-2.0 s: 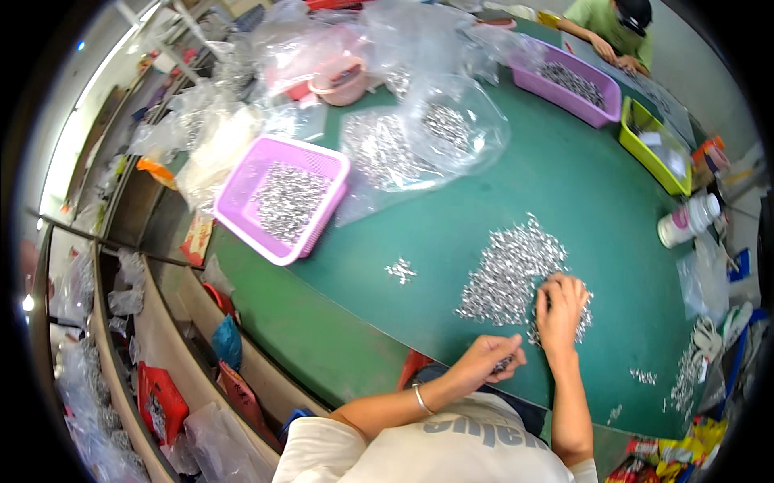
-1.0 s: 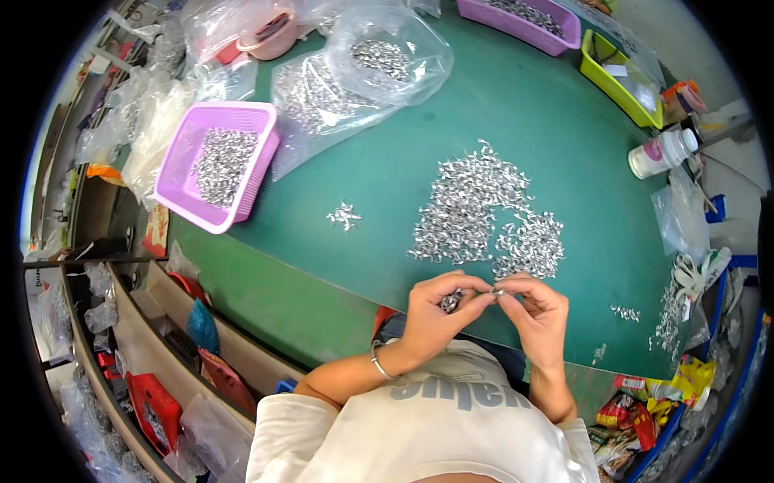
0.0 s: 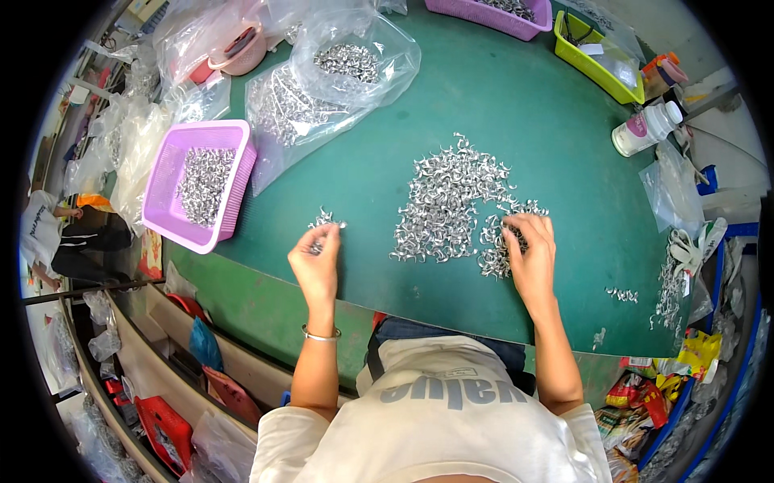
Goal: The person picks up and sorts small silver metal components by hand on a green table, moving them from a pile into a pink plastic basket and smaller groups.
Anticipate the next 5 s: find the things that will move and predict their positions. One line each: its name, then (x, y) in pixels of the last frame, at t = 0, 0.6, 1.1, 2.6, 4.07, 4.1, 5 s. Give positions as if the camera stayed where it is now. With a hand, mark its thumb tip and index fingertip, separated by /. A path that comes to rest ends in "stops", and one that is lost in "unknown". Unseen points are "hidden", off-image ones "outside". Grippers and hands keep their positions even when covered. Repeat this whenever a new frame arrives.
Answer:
handful of small silver metal components: (316, 248) (415, 259) (450, 261) (448, 309) hidden hidden hidden
left hand: (336, 228)/(337, 228) (436, 254)/(436, 241) (479, 260)/(480, 257) (457, 284)/(456, 299) unknown
right hand: (507, 233)/(509, 222) (496, 234)/(495, 227) (493, 262)/(490, 256) (499, 251)/(502, 242) (504, 242)/(496, 232) (505, 243)/(496, 232) (514, 247)/(514, 242)

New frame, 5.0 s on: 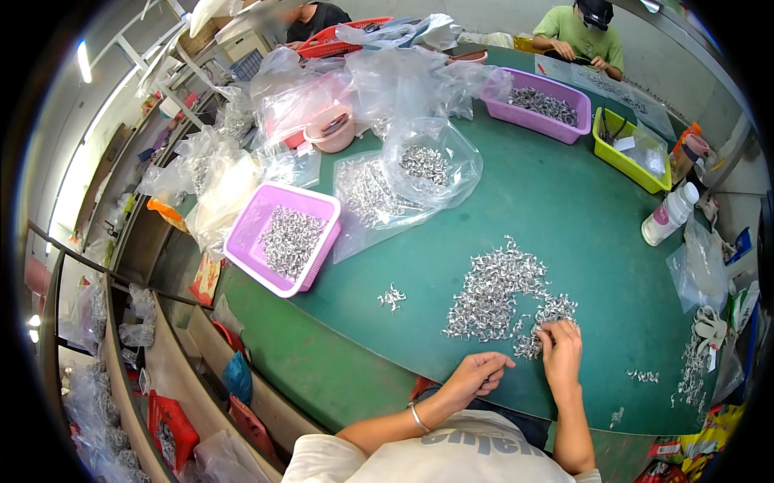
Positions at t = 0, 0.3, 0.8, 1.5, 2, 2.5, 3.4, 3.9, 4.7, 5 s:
left hand: (503, 356)/(511, 366) (505, 357)/(510, 364) (511, 359)/(510, 347) (514, 365)/(518, 353) (515, 363)/(517, 360) (514, 364)/(514, 363) (516, 368)/(518, 359) (519, 365)/(518, 360) (499, 348)/(507, 347) (506, 351)/(509, 343)
right hand: (544, 333)/(545, 329) (550, 338)/(552, 334) (527, 356)/(524, 348) (520, 367)/(524, 358) (525, 364)/(524, 354) (527, 370)/(530, 357) (532, 356)/(521, 354) (530, 355)/(515, 357) (532, 328)/(532, 324) (515, 352)/(512, 346)

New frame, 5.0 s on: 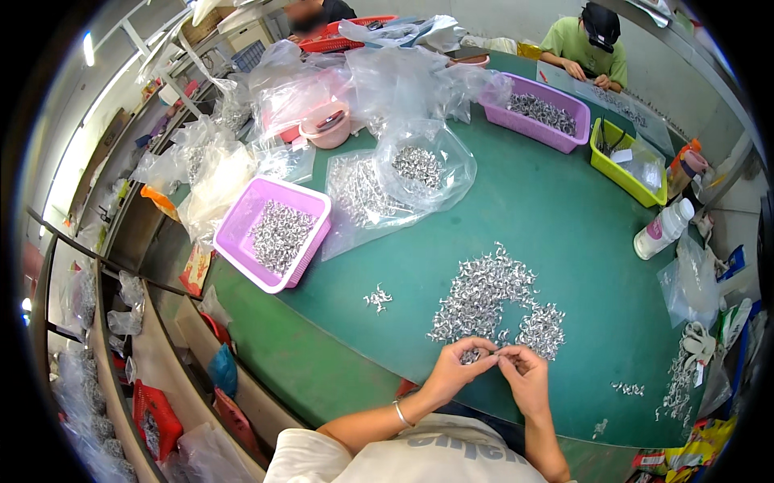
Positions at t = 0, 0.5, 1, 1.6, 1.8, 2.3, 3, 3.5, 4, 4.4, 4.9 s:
handful of small silver metal components: (472, 356) (471, 360) (473, 363) (466, 373) (463, 369) (370, 306) (474, 361) (476, 360) (469, 364) (469, 373) (468, 374)
small silver metal component: (497, 353) (501, 358) (506, 357) (507, 368) (503, 365) (384, 294) hidden hidden hidden hidden hidden
small silver metal component: hidden hidden hidden hidden hidden hidden (502, 352) (511, 360) (503, 363) (506, 373) (505, 376)
left hand: (490, 358)/(493, 349) (494, 360)/(498, 357) (499, 365)/(499, 361) (493, 374)/(498, 365) (487, 367)/(492, 360) (383, 299)/(377, 293) (488, 345)/(496, 352) (500, 360)/(503, 360) (495, 367)/(497, 358) (495, 376)/(501, 364) (493, 379)/(499, 369)
right hand: (500, 359)/(497, 353) (505, 364)/(503, 358) (513, 362)/(509, 355) (509, 371)/(509, 359) (505, 368)/(508, 356) (509, 339)/(513, 327) (504, 355)/(506, 349) (510, 364)/(512, 356) (507, 367)/(511, 360) (507, 377)/(511, 370) (506, 382)/(518, 373)

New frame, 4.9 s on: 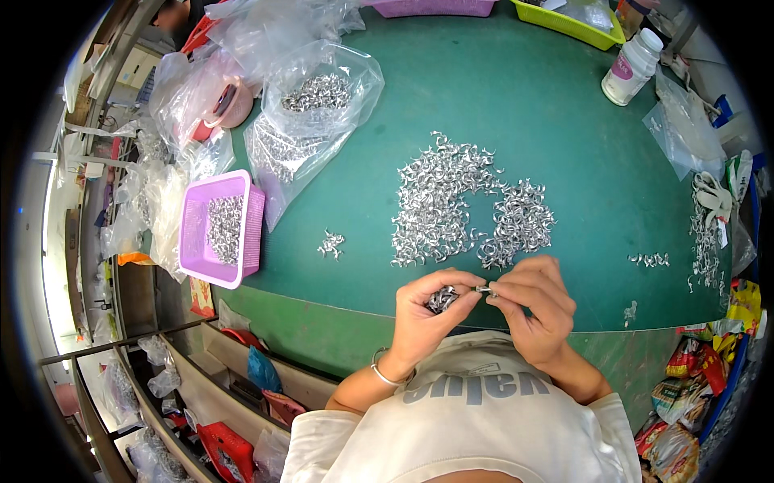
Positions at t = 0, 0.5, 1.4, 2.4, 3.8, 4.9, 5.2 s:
handful of small silver metal components: (441, 299) (434, 307) (448, 300) (444, 282) (387, 274) (453, 290) (453, 269)
left hand: (474, 296)/(477, 282) (470, 299)/(472, 289) (456, 271)/(470, 275) (469, 269)/(473, 266) (408, 259)/(412, 260) (463, 263)/(478, 272) (479, 265)/(479, 260)
right hand: (489, 297)/(497, 285) (487, 300)/(491, 291) (482, 232)/(483, 230) (484, 280)/(482, 267) (509, 258)/(512, 248) (493, 239)/(489, 230) (488, 258)/(486, 249)

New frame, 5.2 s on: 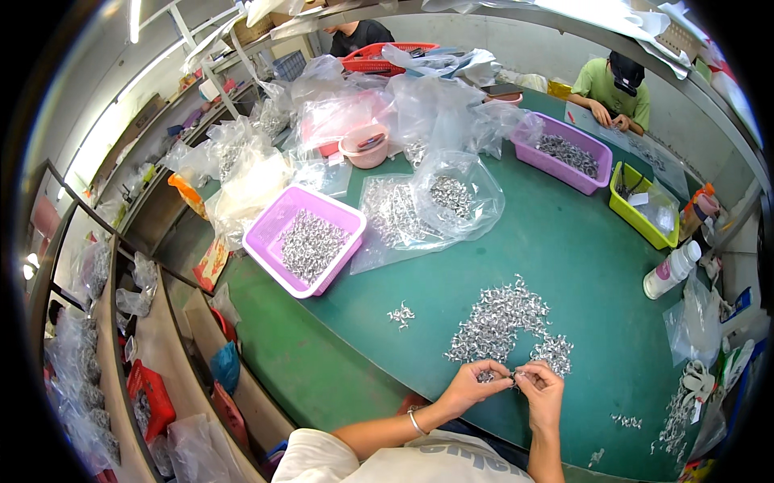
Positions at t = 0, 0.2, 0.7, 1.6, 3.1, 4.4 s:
handful of small silver metal components: (486, 377) (488, 382) (487, 388) (473, 396) (471, 381) (387, 323)
small silver metal component: (514, 374) (514, 376) (514, 382) (509, 398) hidden hidden
small silver metal component: hidden hidden hidden hidden (507, 373) (410, 318)
left hand: (508, 381)/(507, 378) (513, 388)/(513, 376) (507, 392)/(511, 382) (502, 402)/(504, 391) (493, 384)/(497, 376) (408, 315)/(406, 313)
right hand: (515, 378)/(517, 371) (512, 380)/(518, 372) (516, 386)/(516, 378) (509, 401)/(510, 390) (513, 380)/(516, 373) (503, 374)/(509, 365)

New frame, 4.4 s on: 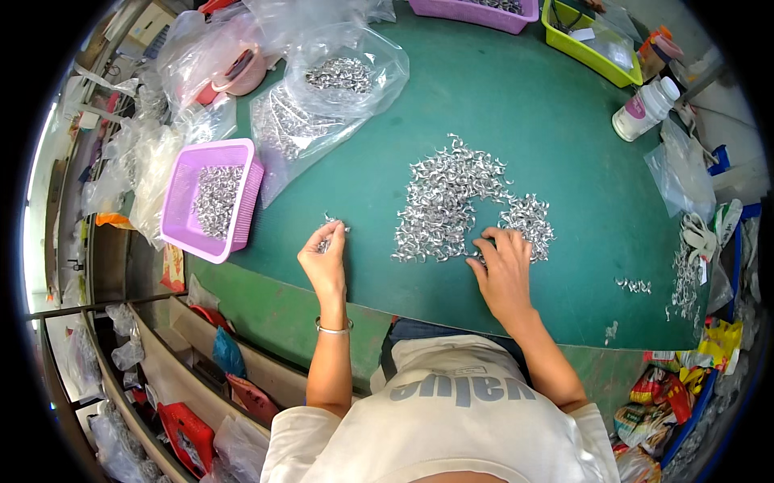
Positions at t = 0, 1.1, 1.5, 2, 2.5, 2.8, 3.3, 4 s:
handful of small silver metal components: (323, 245) (407, 305) (318, 246) (388, 272) (413, 275) (421, 283) (427, 280) (430, 307)
small silver metal component: hidden (457, 299) (336, 221) hidden hidden hidden hidden hidden
small silver metal component: hidden hidden hidden hidden hidden hidden (472, 264) (477, 296)
left hand: (342, 226)/(341, 224) (446, 297)/(447, 283) (334, 224)/(333, 221) (391, 234)/(399, 236) (411, 241)/(429, 258) (431, 252)/(443, 261) (458, 278)/(457, 264) (465, 302)/(466, 298)
right hand: (476, 261)/(480, 248) (461, 309)/(458, 292) (484, 261)/(487, 248) (480, 257)/(479, 251) (486, 260)/(487, 255) (475, 263)/(478, 254) (479, 263)/(481, 256) (483, 298)/(480, 284)

